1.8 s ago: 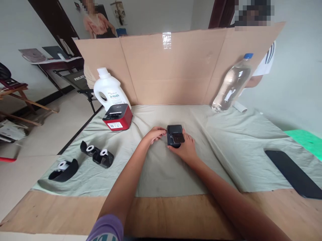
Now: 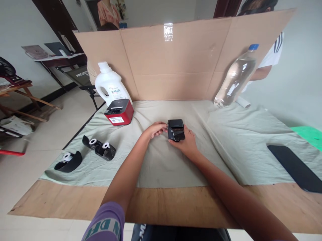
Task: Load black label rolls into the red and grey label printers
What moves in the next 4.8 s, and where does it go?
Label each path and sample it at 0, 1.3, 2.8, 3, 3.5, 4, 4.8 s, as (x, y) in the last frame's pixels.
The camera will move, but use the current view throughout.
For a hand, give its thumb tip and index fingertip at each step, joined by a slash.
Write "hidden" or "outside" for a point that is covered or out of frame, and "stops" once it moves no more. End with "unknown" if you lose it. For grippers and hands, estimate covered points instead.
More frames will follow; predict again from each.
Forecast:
black label roll: hidden (177, 123) (174, 117) (153, 132) (114, 130) (124, 133) (115, 135)
left hand: (169, 127)/(168, 127) (168, 125)/(169, 123) (173, 123)/(171, 119) (152, 131)/(147, 128) (116, 132)/(112, 123) (120, 134)/(117, 130) (90, 140)/(90, 136)

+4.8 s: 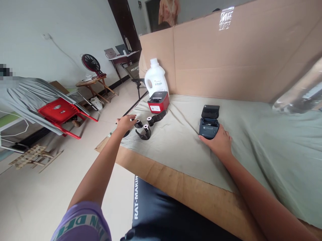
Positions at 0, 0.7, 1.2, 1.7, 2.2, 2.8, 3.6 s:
black label roll: (138, 123) (146, 110) (208, 122) (208, 120) (211, 118) (209, 123) hidden
left hand: (136, 120)/(137, 117) (145, 112)/(143, 105) (207, 125)/(206, 117) (208, 123)/(203, 114) (208, 131)/(204, 123) (208, 133)/(204, 124) (210, 134)/(206, 126)

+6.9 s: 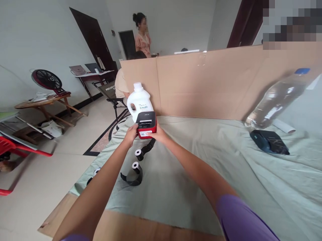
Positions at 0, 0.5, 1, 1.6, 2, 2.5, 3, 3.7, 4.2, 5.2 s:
red label printer: (146, 125) (209, 143) (212, 150) (212, 150) (213, 151) (213, 151) (213, 152) (208, 150) (203, 149) (216, 155)
black label roll: (136, 170) (136, 170) (136, 170) (136, 170) (136, 170) (136, 170) (136, 170) (136, 170) (136, 170) (199, 149)
black label roll: hidden hidden hidden hidden hidden hidden hidden (146, 135) (130, 144) (131, 145)
left hand: (138, 124)/(140, 123) (203, 148)/(194, 135) (205, 154)/(195, 140) (204, 160)/(199, 149) (198, 151)/(199, 152) (201, 156)/(201, 149) (201, 156)/(201, 148) unknown
right hand: (145, 134)/(155, 117) (210, 157)/(221, 134) (212, 164)/(224, 141) (213, 164)/(226, 143) (213, 164)/(226, 142) (234, 148)/(223, 140) (208, 146)/(203, 146) (145, 139)/(143, 133) (131, 143)/(130, 136) (201, 146)/(192, 143)

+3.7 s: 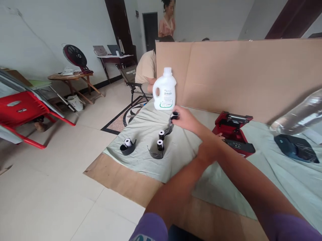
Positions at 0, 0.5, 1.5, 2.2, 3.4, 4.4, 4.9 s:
red label printer: (236, 140) (232, 138) (245, 144) (242, 141) (236, 141) (231, 142) (229, 142)
black label roll: (163, 135) (163, 135) (163, 135) (163, 135) (163, 135) (160, 135) (157, 139)
black label roll: (159, 147) (159, 147) (227, 137) (230, 142) hidden hidden hidden
black label roll: (175, 116) (153, 125) (154, 126) stops
right hand: (174, 120)/(172, 115) (155, 124)/(154, 117) (232, 134)/(221, 130) (235, 132)/(231, 135) (246, 141)/(247, 127) (247, 140)/(243, 131) (248, 140)/(244, 132)

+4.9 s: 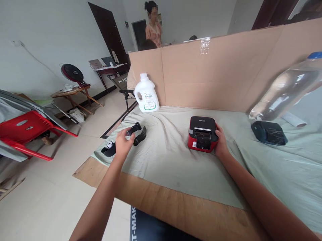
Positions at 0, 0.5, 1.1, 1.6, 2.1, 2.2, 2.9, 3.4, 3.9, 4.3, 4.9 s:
grey label printer: (269, 133) (269, 133) (269, 133) (269, 133) (269, 133) (269, 133) (264, 130) (203, 139) (202, 143) stops
red label printer: (203, 134) (203, 133) (204, 134) (152, 111) (150, 113) stops
left hand: (134, 133)/(132, 128) (137, 129)/(138, 125) (192, 134)/(193, 129) (142, 112)/(143, 113) (141, 112)/(141, 111) (145, 117)/(146, 111) (181, 167)/(188, 155) (181, 170)/(187, 157) (181, 140)/(181, 137) (197, 140)/(197, 137) (190, 145)/(194, 143)
right hand: (215, 130)/(213, 122) (215, 129)/(213, 122) (204, 146)/(209, 131) (147, 119)/(155, 104) unknown

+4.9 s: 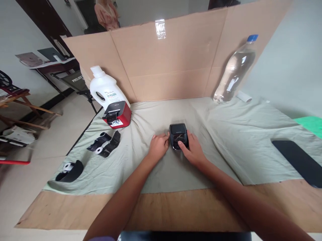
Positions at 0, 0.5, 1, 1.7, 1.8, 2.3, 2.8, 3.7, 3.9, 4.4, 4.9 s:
black label roll: hidden hidden (179, 134) (178, 128) (177, 127) (177, 129) (178, 125) (127, 159) (90, 164) (92, 170) (93, 174)
left hand: (166, 140)/(171, 136) (165, 140)/(171, 136) (172, 139)/(171, 134) (173, 139)/(171, 134) (173, 139)/(171, 134) (173, 139)/(171, 134) (172, 139)/(171, 134) (129, 156)/(123, 151) (101, 154)/(93, 155) (98, 158)/(92, 156) (104, 151)/(101, 145)
right hand: (180, 141)/(185, 129) (180, 141)/(185, 129) (185, 129)/(184, 122) (180, 130)/(178, 127) (181, 130)/(178, 127) (182, 131)/(179, 127) (182, 127)/(179, 122) (137, 160)/(133, 152) (139, 158)/(137, 146) (140, 156)/(139, 146) (140, 155)/(139, 145)

